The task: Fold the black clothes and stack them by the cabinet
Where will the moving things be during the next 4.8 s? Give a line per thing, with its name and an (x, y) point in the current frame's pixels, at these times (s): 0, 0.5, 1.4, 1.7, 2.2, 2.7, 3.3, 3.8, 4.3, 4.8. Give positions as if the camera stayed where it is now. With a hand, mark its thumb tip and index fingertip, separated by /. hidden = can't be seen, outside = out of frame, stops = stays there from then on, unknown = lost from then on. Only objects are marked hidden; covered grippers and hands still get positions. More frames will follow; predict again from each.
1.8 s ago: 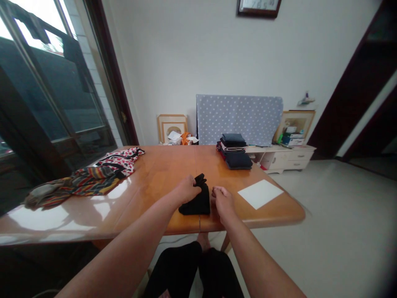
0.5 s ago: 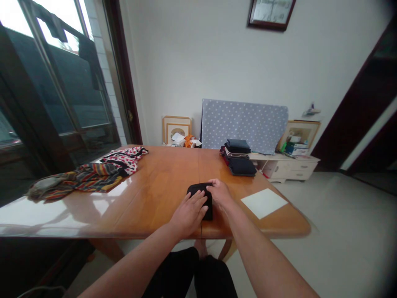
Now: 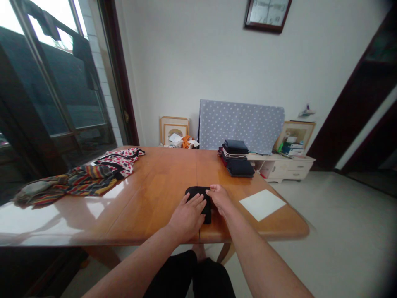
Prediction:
folded black garment: (199, 201) (197, 200) (199, 204) (199, 205) (197, 210) (197, 214) (182, 279) (175, 281) (177, 288) outside
left hand: (204, 216)/(209, 204) (213, 225)/(212, 208) (201, 228)/(210, 215) (202, 229)/(210, 215) (201, 234)/(206, 212) (198, 236)/(204, 220) (164, 251)/(173, 230) (161, 252)/(163, 237) (116, 240)/(166, 244) outside/(155, 256)
right hand: (207, 190)/(209, 187) (208, 189)/(206, 185) (214, 202)/(212, 194) (215, 212)/(217, 220) (203, 217)/(206, 223) (198, 215)/(204, 222) unknown

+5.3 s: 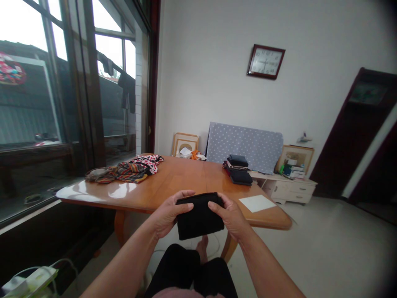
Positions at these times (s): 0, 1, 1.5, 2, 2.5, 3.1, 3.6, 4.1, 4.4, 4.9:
folded black garment: (200, 216) (195, 222) (193, 223) (196, 224) (193, 222) (189, 208) (190, 208) (191, 214) (194, 220) (198, 234)
left hand: (193, 205)/(194, 193) (199, 214)/(201, 209) (201, 218)/(203, 211) (203, 218)/(206, 211) (198, 212)/(200, 207) (186, 195)/(190, 196) (185, 193)/(189, 198) (189, 198)/(194, 196) (196, 205)/(200, 201) (203, 221)/(207, 213)
right hand: (211, 204)/(209, 198) (212, 203)/(211, 208) (205, 210)/(205, 212) (207, 203)/(208, 209) (208, 215)/(209, 213) (222, 195)/(217, 203) (198, 212)/(193, 212) (204, 212)/(199, 205) (208, 210)/(205, 205) (204, 230)/(198, 216)

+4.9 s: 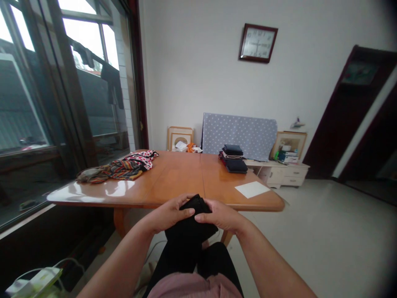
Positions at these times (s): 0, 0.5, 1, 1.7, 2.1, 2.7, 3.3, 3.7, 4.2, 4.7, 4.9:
folded black garment: (192, 223) (196, 219) (199, 212) (196, 209) (188, 212) (186, 221) (195, 218) (198, 212) stops
left hand: (196, 211)/(201, 203) (190, 197)/(190, 196) (169, 188)/(194, 195) (169, 200)/(192, 205) (171, 200)/(179, 196) (184, 210)/(186, 202) (186, 200)/(187, 188) (185, 210)/(186, 198) (190, 215)/(190, 206) stops
right hand: (198, 220)/(192, 207) (203, 212)/(198, 204) (208, 203)/(204, 196) (203, 200)/(199, 194) (198, 202)/(197, 196) (198, 212)/(197, 186) (200, 221)/(195, 212) (206, 213)/(199, 201) (206, 209)/(201, 200) stops

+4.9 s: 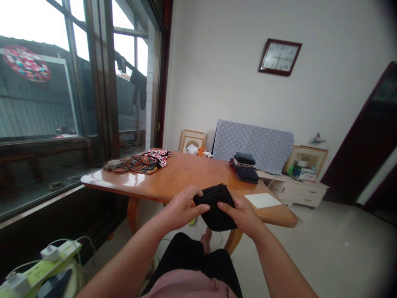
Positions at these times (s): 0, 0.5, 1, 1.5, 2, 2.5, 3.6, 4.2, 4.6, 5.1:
folded black garment: (216, 208) (216, 206) (216, 209) (216, 210) (214, 213) (214, 219) (217, 219) stops
left hand: (206, 208)/(204, 200) (208, 205)/(204, 203) (207, 202)/(200, 206) (205, 203)/(194, 203) (211, 207)/(212, 198) (217, 210)/(212, 210) (215, 204)/(211, 202) (202, 183)/(204, 188) (202, 194)/(206, 205) (205, 208)/(205, 210)
right hand: (221, 205)/(216, 199) (220, 203)/(216, 198) (220, 204)/(215, 198) (219, 206)/(215, 201) (216, 211)/(212, 206) (214, 215)/(210, 213) (214, 212)/(214, 212) (217, 214)/(213, 212) (220, 213)/(213, 207) (220, 213)/(213, 206)

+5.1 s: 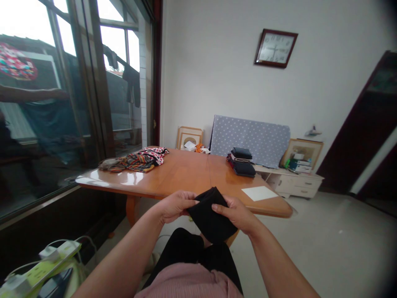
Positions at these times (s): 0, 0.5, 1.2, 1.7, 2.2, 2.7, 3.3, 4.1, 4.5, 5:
folded black garment: (212, 215) (212, 216) (212, 217) (213, 218) (213, 212) (208, 198) (208, 196) (230, 195) (234, 192) (243, 178)
left hand: (200, 204)/(201, 205) (199, 203)/(199, 202) (212, 202)/(209, 199) (216, 201)/(211, 203) (215, 193)/(213, 194) (203, 179)/(202, 183) (200, 180)/(201, 183) (224, 181)/(222, 183) (228, 178)/(227, 182) (239, 172)/(232, 165)
right hand: (215, 208)/(209, 201) (215, 207)/(211, 206) (214, 209)/(208, 207) (215, 209)/(209, 208) (219, 204)/(212, 202) (234, 188)/(219, 195) (222, 194)/(218, 190) (246, 189)/(240, 194) (249, 185)/(245, 192) (255, 173)/(250, 177)

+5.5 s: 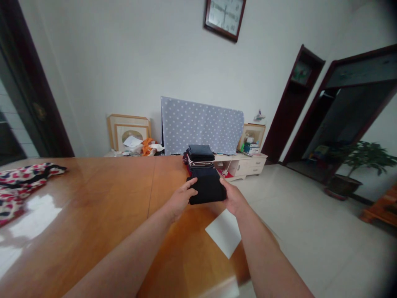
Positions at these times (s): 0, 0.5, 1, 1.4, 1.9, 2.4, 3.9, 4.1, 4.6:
folded black garment: (207, 190) (208, 168) (210, 170) (209, 172) (211, 171) (210, 172) (190, 181) (168, 216) (147, 252)
left hand: (198, 192)/(197, 179) (203, 171)/(202, 160) (204, 173)/(203, 163) (205, 173)/(204, 165) (204, 170)/(204, 162) (197, 165)/(198, 162) (186, 177)/(186, 174) (158, 209)/(161, 208) (144, 253)/(140, 229)
right hand: (219, 179)/(215, 178) (224, 174)/(224, 168) (225, 175)/(225, 170) (227, 176)/(229, 174) unknown

